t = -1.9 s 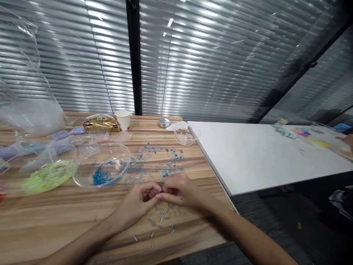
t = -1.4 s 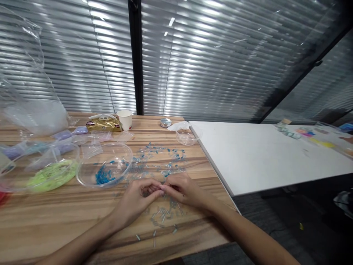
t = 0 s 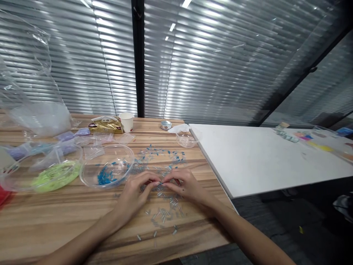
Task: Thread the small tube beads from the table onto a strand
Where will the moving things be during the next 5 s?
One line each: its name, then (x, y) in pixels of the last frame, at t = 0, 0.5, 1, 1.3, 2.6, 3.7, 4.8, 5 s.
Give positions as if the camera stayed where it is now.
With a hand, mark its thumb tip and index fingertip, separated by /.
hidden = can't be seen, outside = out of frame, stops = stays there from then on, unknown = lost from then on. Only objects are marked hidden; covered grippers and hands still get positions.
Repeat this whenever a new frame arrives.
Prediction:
left hand: (156, 181)/(161, 183) (137, 165)/(143, 167) (121, 161)/(121, 166) (131, 157)/(132, 158) unknown
right hand: (165, 184)/(163, 185) (168, 176)/(167, 175) (170, 177)/(170, 178) (169, 178)/(169, 179) (170, 176)/(170, 177) (169, 177)/(168, 178) stops

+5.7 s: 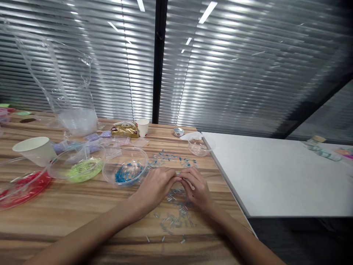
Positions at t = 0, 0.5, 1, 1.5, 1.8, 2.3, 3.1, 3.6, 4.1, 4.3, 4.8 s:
left hand: (178, 177)/(175, 181) (150, 154)/(148, 159) (132, 160)/(133, 163) (160, 153)/(158, 155) (180, 178)/(179, 176) (180, 181)/(179, 180) (139, 149)/(139, 153) (151, 147)/(145, 151) (178, 180)/(178, 174) (180, 188)/(181, 174) (181, 191)/(183, 177)
right hand: (182, 178)/(176, 179) (187, 172)/(182, 172) (197, 189)/(195, 192) (196, 187)/(194, 192) (187, 176)/(186, 179) (178, 179)/(179, 176) (183, 175)/(178, 175) (183, 175)/(178, 175) (187, 168)/(183, 168) (192, 164)/(189, 164) (189, 173)/(187, 173)

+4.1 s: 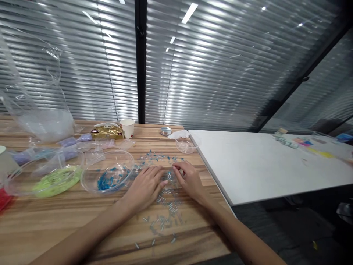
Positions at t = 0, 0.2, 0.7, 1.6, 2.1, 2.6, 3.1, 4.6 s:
left hand: (166, 181)/(166, 175) (169, 189)/(170, 174) (170, 191)/(172, 177) (169, 185)/(173, 176) (162, 178)/(167, 176) (159, 181)/(165, 176) (157, 184)/(167, 181) (164, 180)/(170, 183)
right hand: (176, 168)/(172, 168) (180, 163)/(177, 163) (178, 172)/(176, 173) (177, 173)/(176, 175) (176, 173)/(175, 175) (176, 173)/(175, 174) (175, 173)/(174, 175) (171, 175)/(169, 179)

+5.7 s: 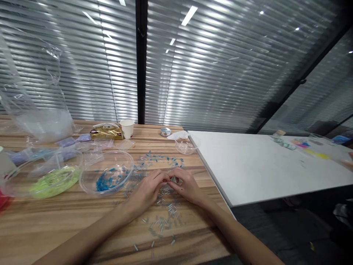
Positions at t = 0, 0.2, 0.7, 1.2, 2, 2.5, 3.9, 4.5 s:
left hand: (164, 181)/(169, 185) (164, 181)/(169, 184) (164, 182)/(168, 184) (164, 183)/(169, 185) (163, 181)/(168, 184) (163, 180)/(169, 183) (118, 159)/(129, 157) (130, 160)/(132, 162)
right hand: (167, 181)/(166, 182) (167, 180)/(166, 181) (167, 181)/(166, 182) (167, 181)/(166, 182) (168, 180)/(167, 180) (168, 180)/(167, 179) (181, 163)/(176, 161) (184, 162)/(180, 160)

